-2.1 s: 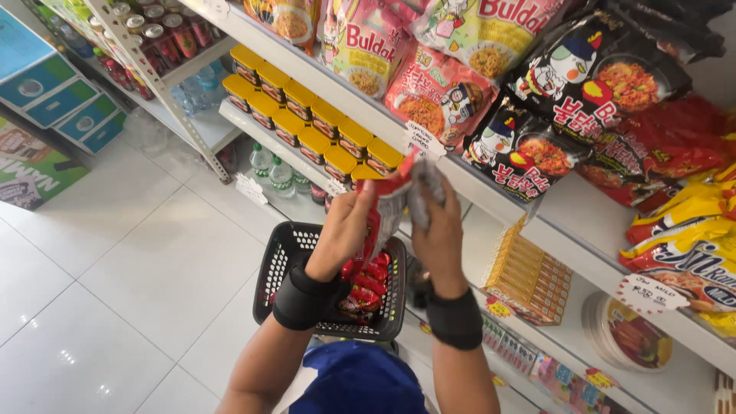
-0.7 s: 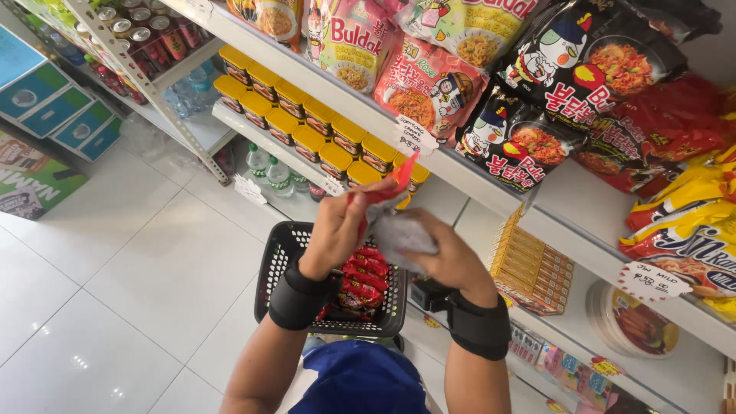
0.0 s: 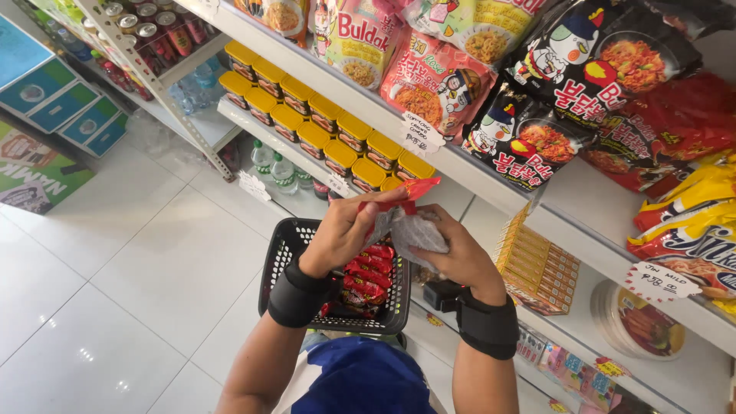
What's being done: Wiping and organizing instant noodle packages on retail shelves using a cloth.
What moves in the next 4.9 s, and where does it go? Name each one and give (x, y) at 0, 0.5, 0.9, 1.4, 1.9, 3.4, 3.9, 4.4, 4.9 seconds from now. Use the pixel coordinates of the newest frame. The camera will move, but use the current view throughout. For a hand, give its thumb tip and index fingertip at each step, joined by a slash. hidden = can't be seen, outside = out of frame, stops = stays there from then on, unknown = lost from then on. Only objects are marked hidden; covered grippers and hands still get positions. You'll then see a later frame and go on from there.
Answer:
red Buldak noodle packet: (397, 201) (403, 196) (410, 197) (388, 197) (383, 194) (363, 190) (364, 183) (356, 191) (374, 186)
grey wiping cloth: (417, 237) (411, 236) (416, 232) (400, 238) (414, 217) (396, 229) (403, 243) (417, 212) (397, 197)
left hand: (375, 203)/(398, 190) (377, 205)/(401, 193) (389, 208)/(404, 184) (357, 197)/(375, 180) (349, 187)/(372, 173) (310, 187)/(339, 191) (300, 182)/(333, 181) (298, 180)/(333, 178) (350, 179)/(374, 172)
right hand: (410, 252)/(411, 213) (402, 250)/(407, 213) (411, 230)/(417, 210) (394, 241)/(399, 225) (395, 225)/(410, 213) (385, 231)/(395, 218) (393, 239)/(398, 228) (408, 221)/(413, 203) (392, 223)/(413, 188)

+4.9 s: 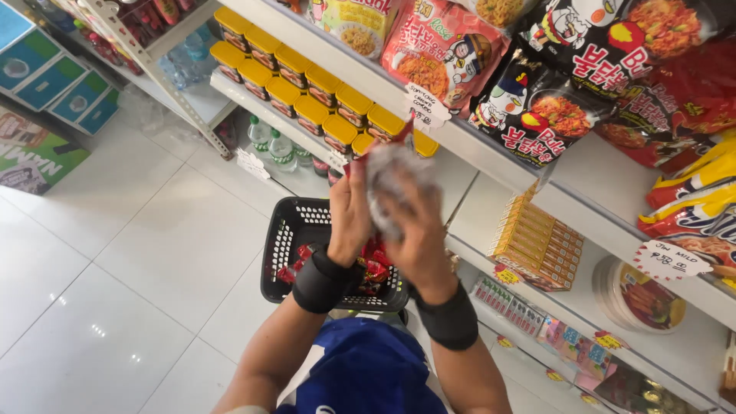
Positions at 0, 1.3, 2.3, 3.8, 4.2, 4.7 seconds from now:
red Buldak noodle packet: (375, 173) (387, 235) (410, 279) (436, 167) (544, 150) (722, 101)
grey wiping cloth: (399, 184) (418, 209) hidden (432, 255) (457, 277) (650, 253)
left hand: (350, 166)/(375, 157) (382, 165)/(383, 175) (417, 208)/(412, 216) (374, 153)/(398, 140) (469, 178)/(477, 128) (678, 145)/(723, 111)
right hand: (395, 211)/(416, 174) (446, 251)/(412, 226) (410, 222)/(403, 201) (448, 235)/(437, 203) (463, 242)/(450, 231) (682, 224)/(659, 212)

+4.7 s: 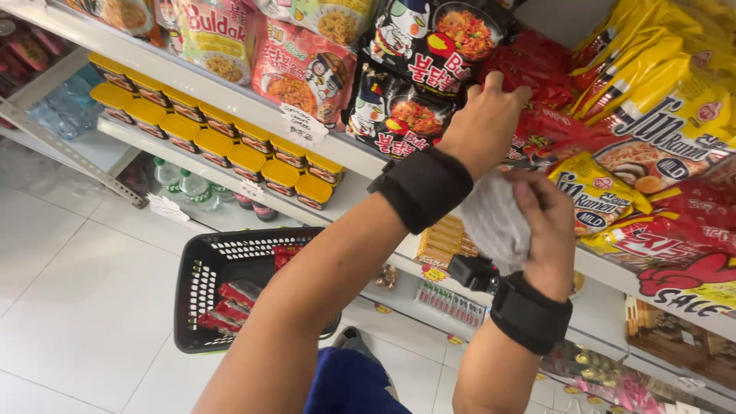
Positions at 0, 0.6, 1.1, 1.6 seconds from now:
grey wiping cloth: (497, 219) (508, 174) (502, 187) (500, 191)
left hand: (502, 120)/(526, 86) (493, 100)/(499, 87) (498, 97)/(502, 86) (498, 95)/(506, 70)
right hand: (511, 189)/(500, 181) (511, 138)/(515, 126) (504, 148)/(525, 114) (499, 158)/(505, 133)

